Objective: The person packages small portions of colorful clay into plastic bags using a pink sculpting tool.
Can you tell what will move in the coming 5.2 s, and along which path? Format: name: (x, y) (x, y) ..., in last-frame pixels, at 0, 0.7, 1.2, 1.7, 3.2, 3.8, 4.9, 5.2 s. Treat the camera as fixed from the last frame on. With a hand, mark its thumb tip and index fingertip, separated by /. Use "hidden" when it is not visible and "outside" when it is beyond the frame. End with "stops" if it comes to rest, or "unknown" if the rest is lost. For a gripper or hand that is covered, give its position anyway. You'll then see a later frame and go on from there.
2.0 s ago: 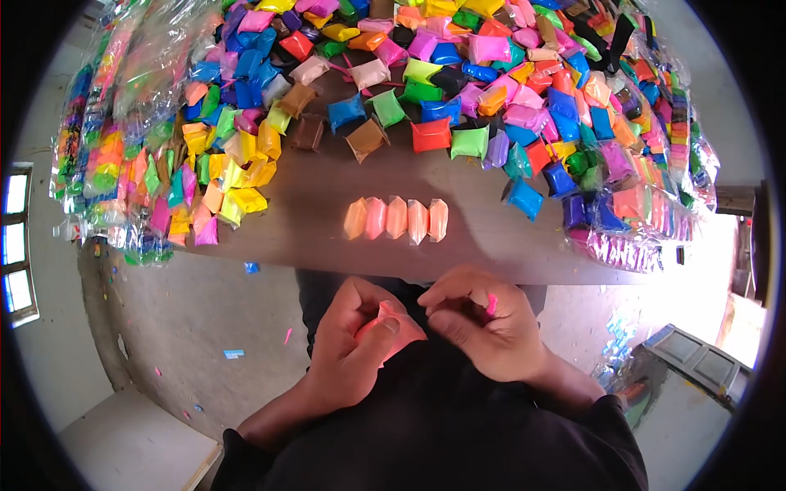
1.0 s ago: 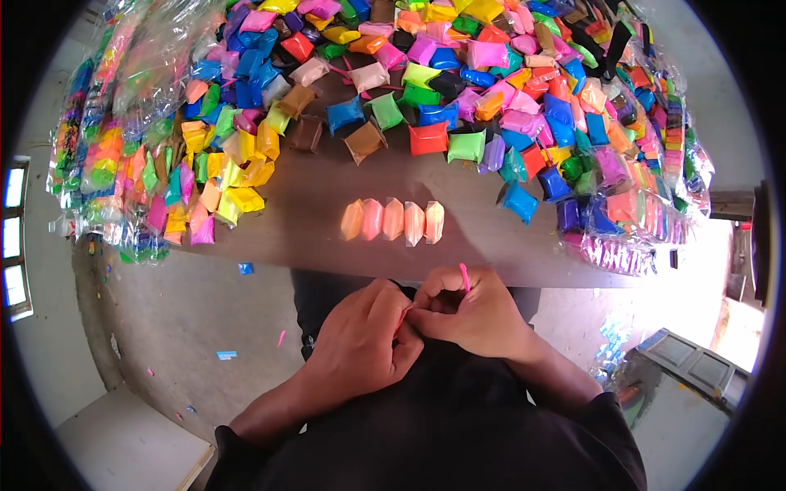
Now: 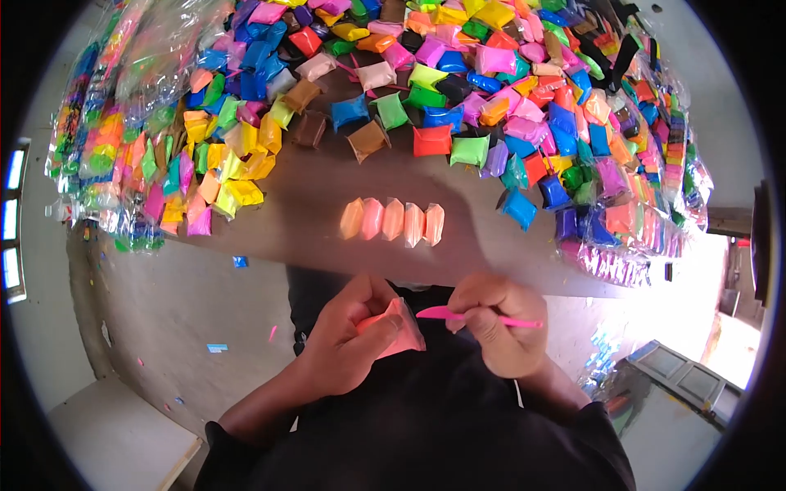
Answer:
salmon-pink clay packet: (393, 329) (393, 340) (396, 343) (401, 344) (400, 354) (400, 369) (395, 355) (397, 355)
pink plastic sculpting knife: (479, 319) (476, 329) (457, 343) (448, 337) (467, 320) (450, 345) (474, 325) (465, 331)
left hand: (397, 317)/(397, 315) (400, 319)/(394, 324) (405, 325)/(398, 330) (404, 328)/(402, 333) (406, 332)/(405, 343) (417, 354)/(412, 361) (397, 329)/(403, 344) (401, 332)/(400, 345)
right hand: (464, 313)/(457, 305) (449, 330)/(458, 316) (435, 342)/(441, 330) (424, 338)/(425, 326) (446, 328)/(443, 323) (435, 362)/(432, 365) (453, 325)/(449, 322) (446, 330)/(442, 331)

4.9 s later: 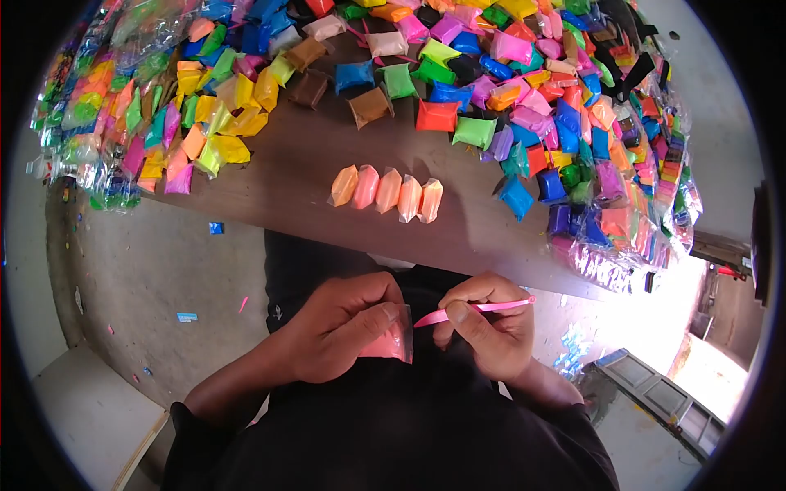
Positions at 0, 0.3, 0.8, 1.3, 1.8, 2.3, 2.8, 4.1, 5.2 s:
salmon-pink clay packet: (387, 336) (388, 337) (385, 337) (377, 306) (377, 296) (385, 304) (395, 288) (374, 253) (396, 289)
pink plastic sculpting knife: (474, 309) (464, 315) (443, 339) (480, 306) (472, 297) (467, 288) (488, 278) (481, 268) (450, 299)
left hand: (392, 308)/(395, 325) (395, 312)/(392, 325) (404, 320)/(393, 327) (389, 288)/(381, 293) (375, 276)/(368, 281) (413, 308)/(395, 274) (413, 306)/(400, 269) (387, 258)/(400, 232) (410, 297)/(422, 274)
right hand: (452, 307)/(447, 304) (445, 313)/(440, 313) (429, 348)/(422, 354) (443, 308)/(429, 316) (429, 294)/(430, 292) (409, 295)/(411, 276) (453, 259)/(437, 278) (473, 283)/(471, 257) (442, 291)/(446, 281)

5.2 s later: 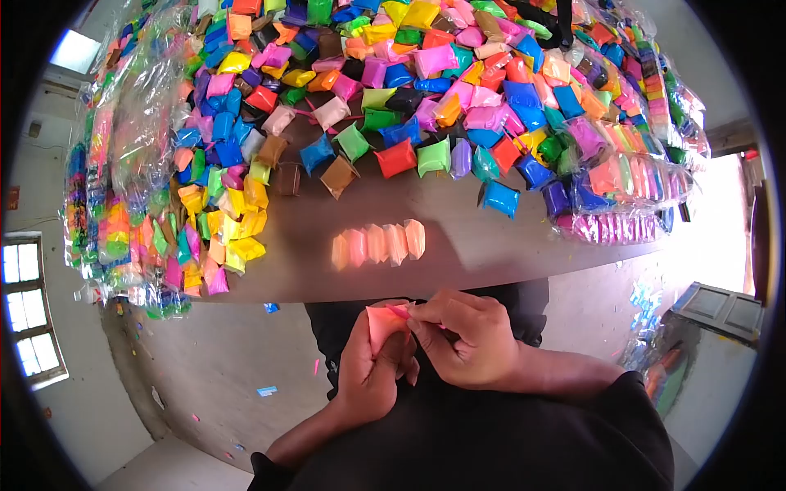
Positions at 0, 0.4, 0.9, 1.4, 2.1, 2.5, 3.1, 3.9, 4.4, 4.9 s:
salmon-pink clay packet: (388, 328) (389, 323) (374, 317) (368, 321) (360, 341) (365, 343) (363, 354) (375, 372) (376, 377) (369, 359)
pink plastic sculpting knife: (430, 325) (431, 325) (413, 332) (399, 337) hidden hidden (407, 336) (425, 390) (430, 384) (434, 351)
left hand: (400, 332)/(409, 309) (400, 334)/(406, 304) (377, 321)/(391, 305) (345, 343)/(379, 308) (339, 337)/(357, 303) (397, 345)/(333, 333) (304, 323)/(380, 340) (337, 356)/(386, 356) (318, 350)/(400, 361) (348, 349)/(395, 350)
right hand: (423, 321)/(420, 312) (424, 322)/(417, 316) (409, 340)/(407, 326) (398, 350)/(395, 337) (402, 353)/(396, 350) (401, 357)/(397, 355) (393, 347)/(395, 327) (400, 397)/(393, 371) (385, 406)/(392, 379) (410, 379)/(412, 350)

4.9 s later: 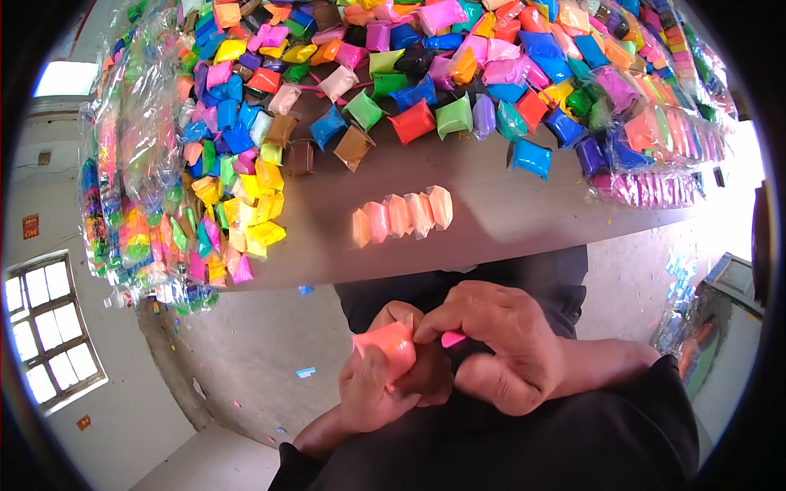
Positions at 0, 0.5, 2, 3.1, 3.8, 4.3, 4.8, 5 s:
salmon-pink clay packet: (388, 349) (387, 352) (392, 355) (428, 371) (430, 382) (426, 386) stops
pink plastic sculpting knife: (461, 340) (423, 371) (431, 360) (456, 358) (469, 353) (462, 360) (466, 356) (467, 354)
left hand: (362, 339)/(419, 336) (329, 341)/(412, 344) (331, 329)/(415, 342) (404, 374)/(450, 357) (409, 397)/(445, 361) (445, 388)/(438, 363) (442, 396)/(433, 376) (447, 395)/(433, 378)
right hand: (432, 373)/(434, 339) (430, 373)/(426, 363) (426, 363)/(431, 353) (450, 385)/(449, 375) (448, 393)/(446, 374) (452, 389)/(458, 381) stops

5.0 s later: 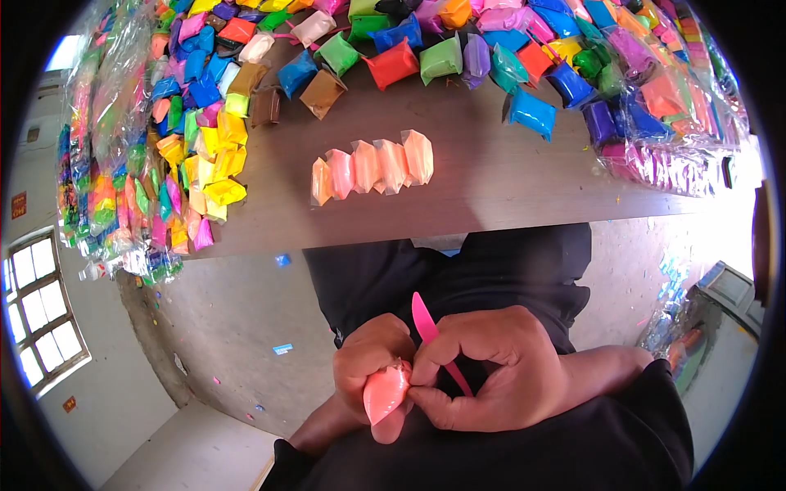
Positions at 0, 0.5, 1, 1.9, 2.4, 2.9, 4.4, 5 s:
salmon-pink clay packet: (386, 392) (393, 389) (388, 378) (352, 336) (358, 315) (383, 336) (383, 348) (394, 354)
pink plastic sculpting knife: (441, 347) (441, 350) (444, 350) (475, 300) (456, 281) (422, 336) (420, 341) (419, 368)
left hand: (412, 399)/(397, 373) (419, 402)/(398, 373) (399, 394)/(397, 363) (293, 337)/(379, 314) (316, 304)/(377, 291) (343, 312)/(381, 299) (347, 312)/(382, 328) (354, 317)/(392, 333)
right hand: (419, 398)/(429, 382) (424, 390)/(434, 383) (426, 388)/(439, 382) (449, 333)/(464, 329) (460, 298)/(453, 291) (419, 340)/(423, 335) (410, 345)/(419, 340) (423, 368)/(438, 366)

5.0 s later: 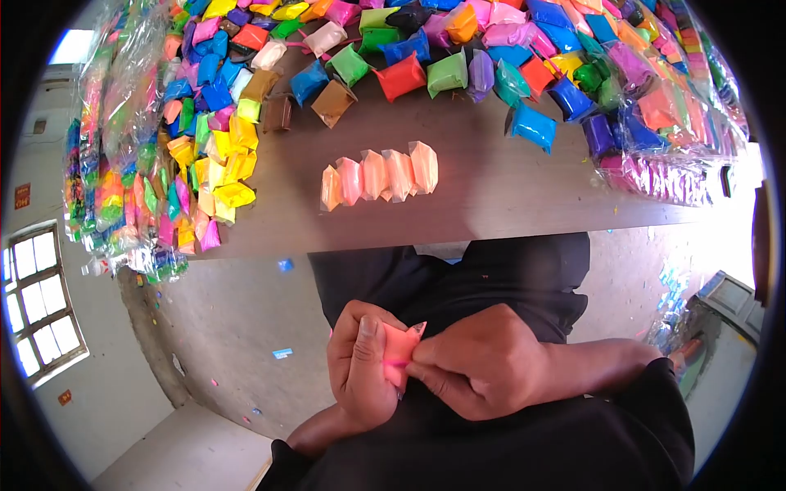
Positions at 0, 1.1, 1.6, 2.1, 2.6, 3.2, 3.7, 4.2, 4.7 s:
salmon-pink clay packet: (398, 352) (394, 348) (395, 350) (395, 353) (396, 361) (393, 357) (392, 351) (392, 354) (415, 324)
pink plastic sculpting knife: (421, 366) (421, 362) (418, 375) (420, 366) (420, 378) (422, 362) (421, 354) (441, 293) (446, 303)
left hand: (361, 316)/(396, 333) (416, 337)/(391, 298) (418, 340)/(388, 296) (417, 336)/(383, 295) (357, 329)/(390, 336) (359, 322)/(392, 337) (358, 329)/(382, 328) (354, 325)/(380, 323) (420, 329)/(399, 321)
right hand: (425, 366)/(440, 363) (414, 368)/(433, 364) (413, 383)/(427, 378) (418, 367)/(422, 359) (426, 373)/(439, 375) (422, 370)/(431, 368) (419, 362)/(426, 358) (428, 309)/(439, 307) (415, 361)/(419, 307)

